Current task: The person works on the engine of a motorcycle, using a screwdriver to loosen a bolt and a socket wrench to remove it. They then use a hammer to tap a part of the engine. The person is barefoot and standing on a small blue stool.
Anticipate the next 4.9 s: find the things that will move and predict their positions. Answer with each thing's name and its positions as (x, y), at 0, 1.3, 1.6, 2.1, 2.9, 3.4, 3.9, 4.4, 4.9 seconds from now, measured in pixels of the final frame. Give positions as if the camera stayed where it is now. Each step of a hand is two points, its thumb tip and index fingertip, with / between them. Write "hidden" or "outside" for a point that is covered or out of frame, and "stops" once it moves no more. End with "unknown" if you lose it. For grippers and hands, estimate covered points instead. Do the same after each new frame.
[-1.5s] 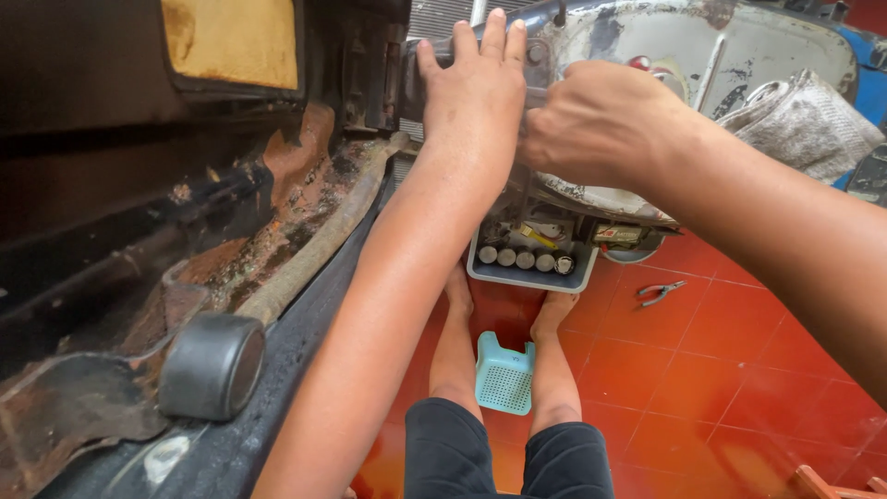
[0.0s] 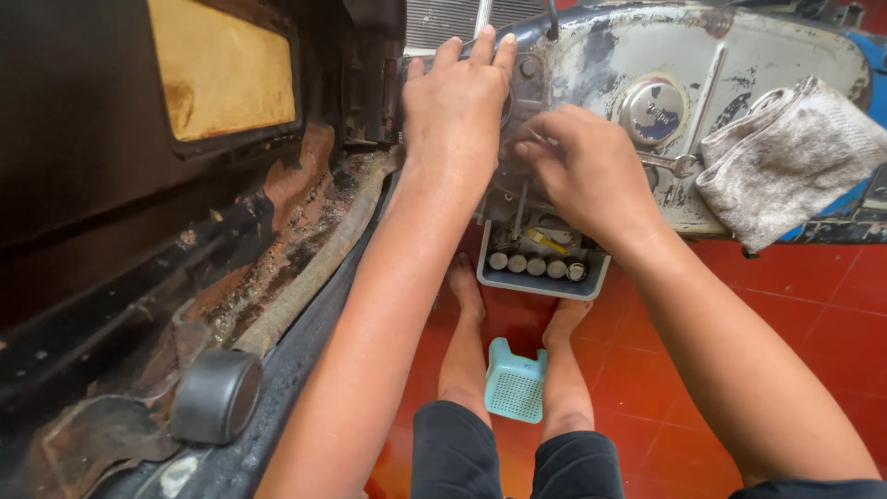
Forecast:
screwdriver with clear and red handle: hidden hidden hidden hidden hidden (850, 83) (839, 116) (773, 113) (776, 103)
silver open-ended wrench: (657, 161) (657, 161) (657, 161) (657, 161) (657, 161) (657, 161) (657, 161) (657, 161) (644, 147)
left hand: (475, 119)/(507, 34) (483, 111)/(503, 30) (478, 104)/(503, 32) (474, 110)/(506, 30) (491, 120)/(505, 27) (469, 155)/(504, 34) (459, 138)/(502, 32) (461, 149)/(502, 34) (460, 150)/(501, 30)
right hand: (524, 148)/(519, 145) (554, 149)/(517, 147) (537, 144)/(508, 141) (562, 146)/(563, 108) (514, 160)/(516, 123) (771, 113)/(765, 56) (733, 138)/(743, 103) (720, 135)/(735, 104) (666, 175)/(681, 154)

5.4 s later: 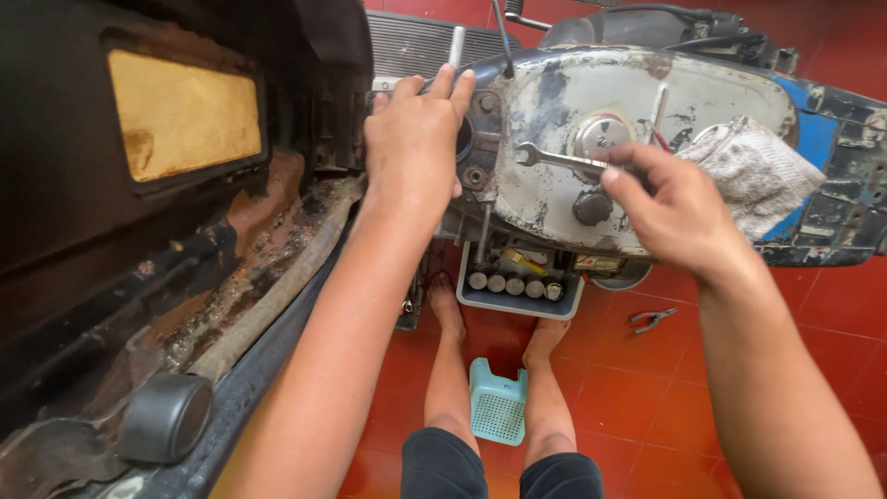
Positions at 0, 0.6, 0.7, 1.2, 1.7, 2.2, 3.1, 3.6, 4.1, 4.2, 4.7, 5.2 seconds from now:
silver open-ended wrench: (571, 162) (531, 89) (528, 91) (518, 98) (520, 99) (522, 99) (497, 101) (496, 100) (493, 93) (494, 90) stops
left hand: (432, 183)/(464, 71) (419, 161)/(466, 72) (418, 155)/(465, 72) (424, 150)/(464, 73) (422, 159)/(466, 72) (445, 183)/(469, 71) (449, 187)/(470, 70) (452, 191)/(470, 69) (449, 190)/(469, 73) (448, 185)/(468, 72) (436, 166)/(468, 75) (426, 149)/(465, 69)
right hand: (610, 177)/(595, 157) (553, 80)/(561, 98) (546, 88)/(550, 101) (539, 104)/(547, 98) (538, 95)/(574, 119) (534, 91)/(578, 132) (508, 83)/(542, 133) (511, 87)/(537, 142) (506, 89)/(535, 134) (507, 85)/(536, 128) (502, 83)/(540, 122) (496, 93)/(552, 102)

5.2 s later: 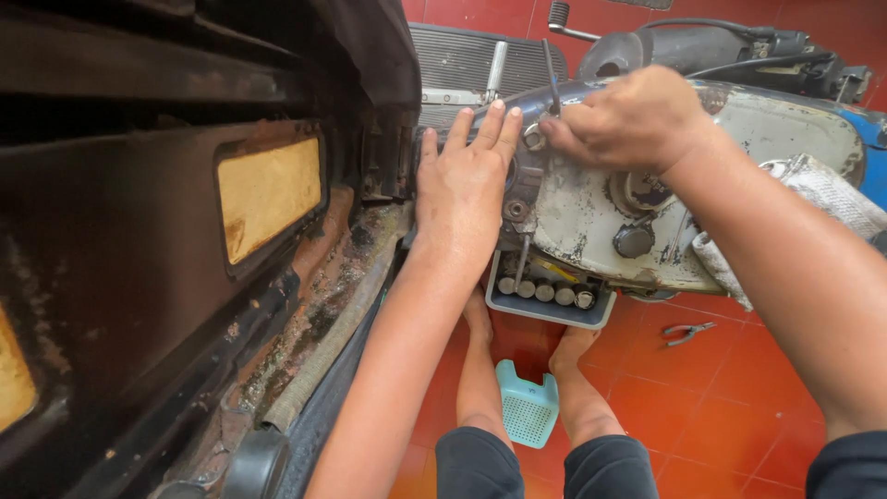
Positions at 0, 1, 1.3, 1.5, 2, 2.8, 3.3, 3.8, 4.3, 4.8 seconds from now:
silver open-ended wrench: (539, 136) (550, 157) (552, 152) (549, 156) (559, 148) (545, 131) (578, 140) (552, 162) stops
left hand: (471, 184)/(514, 109) (483, 182)/(521, 103) (480, 181)/(519, 103) (489, 174)/(520, 103) (480, 179)/(518, 106) (477, 182)/(516, 105) (478, 182)/(517, 104) (486, 171)/(518, 103) (482, 171)/(520, 103) (483, 180)/(521, 103)
right hand: (544, 131)/(600, 141) (556, 169)/(560, 177) (558, 158)/(566, 164) (550, 164)/(558, 173) (547, 154)/(564, 162) (557, 110)/(601, 134) (585, 159)/(592, 136) (552, 186)/(553, 179) (561, 183)/(559, 172) (553, 179)/(554, 171)

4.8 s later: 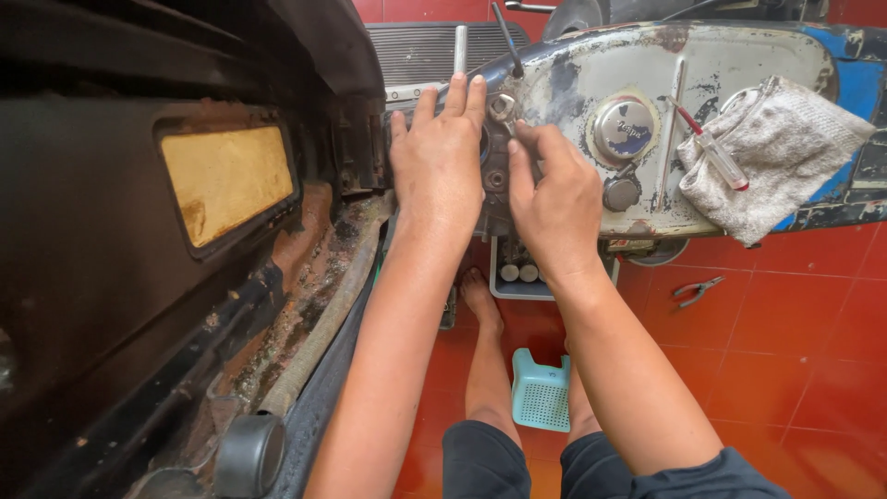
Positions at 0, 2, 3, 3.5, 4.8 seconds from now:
left hand: (453, 161)/(476, 77) (441, 175)/(469, 81) (463, 197)/(468, 80) (453, 187)/(472, 85) (464, 199)/(470, 77)

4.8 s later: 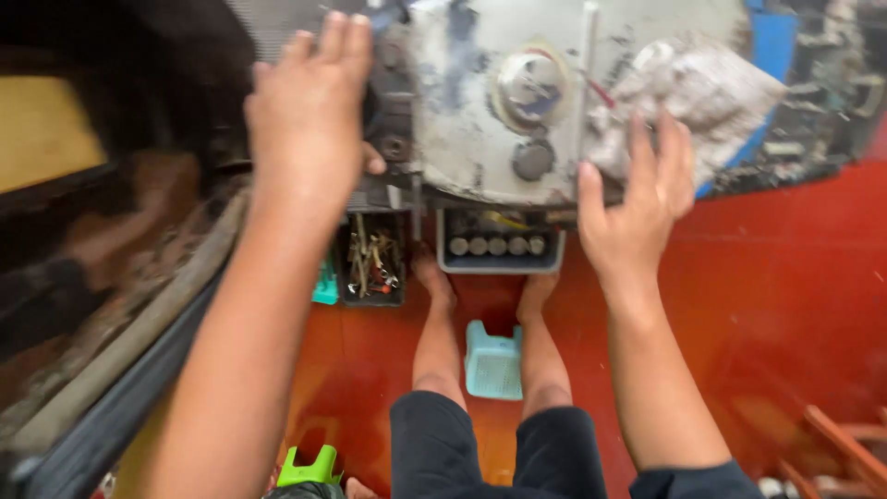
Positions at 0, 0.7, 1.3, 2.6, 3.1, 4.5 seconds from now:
Y-shaped socket wrench: hidden hidden hidden (505, 173) (496, 151) (352, 81)
left hand: (365, 169)/(356, 22) (363, 165)/(347, 21) (332, 159)/(341, 24) (360, 169)/(346, 19) (347, 149)/(350, 21) (340, 96)/(347, 24)
right hand: (588, 163)/(630, 117) (418, 208)/(429, 215) (419, 211)/(428, 210) (513, 187)/(485, 172) (492, 174)/(491, 153) (357, 19)/(405, 51)

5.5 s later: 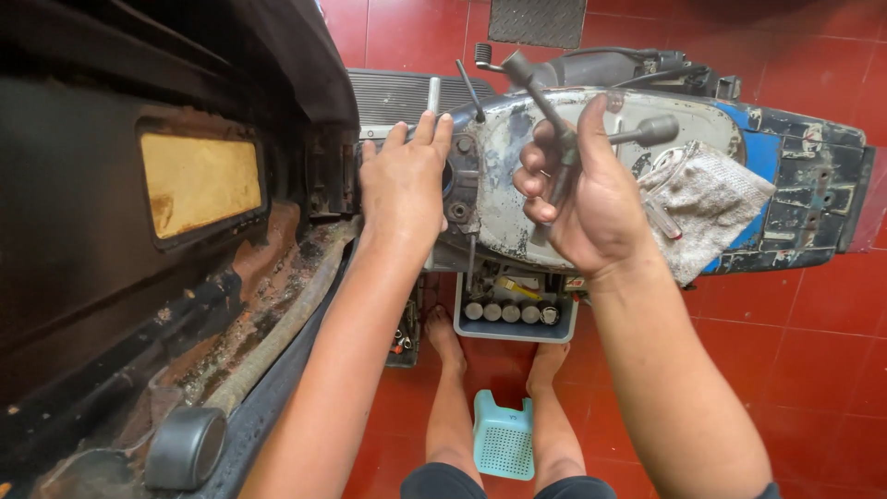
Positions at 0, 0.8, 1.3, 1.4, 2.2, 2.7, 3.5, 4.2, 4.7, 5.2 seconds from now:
Y-shaped socket wrench: (570, 141) (516, 125) (487, 120) (484, 123) (488, 135) (468, 137) (440, 134) (452, 154) (474, 118) (545, 154)
left hand: (437, 226)/(445, 114) (428, 193)/(445, 116) (419, 199)/(442, 113) (420, 193)/(442, 114) (418, 198)/(442, 114) (412, 191)/(441, 116) (424, 188)/(440, 118) (423, 186)/(436, 122) (409, 200)/(435, 122) (401, 196)/(437, 115)
right hand: (604, 100)/(545, 142) (485, 107)/(474, 124) (456, 118)/(450, 111) (449, 120)/(448, 123) (450, 136)/(460, 150) (463, 174)/(446, 152) (474, 129)/(479, 146) (472, 146)/(489, 154) (455, 143)/(491, 128) (533, 161)/(523, 153)

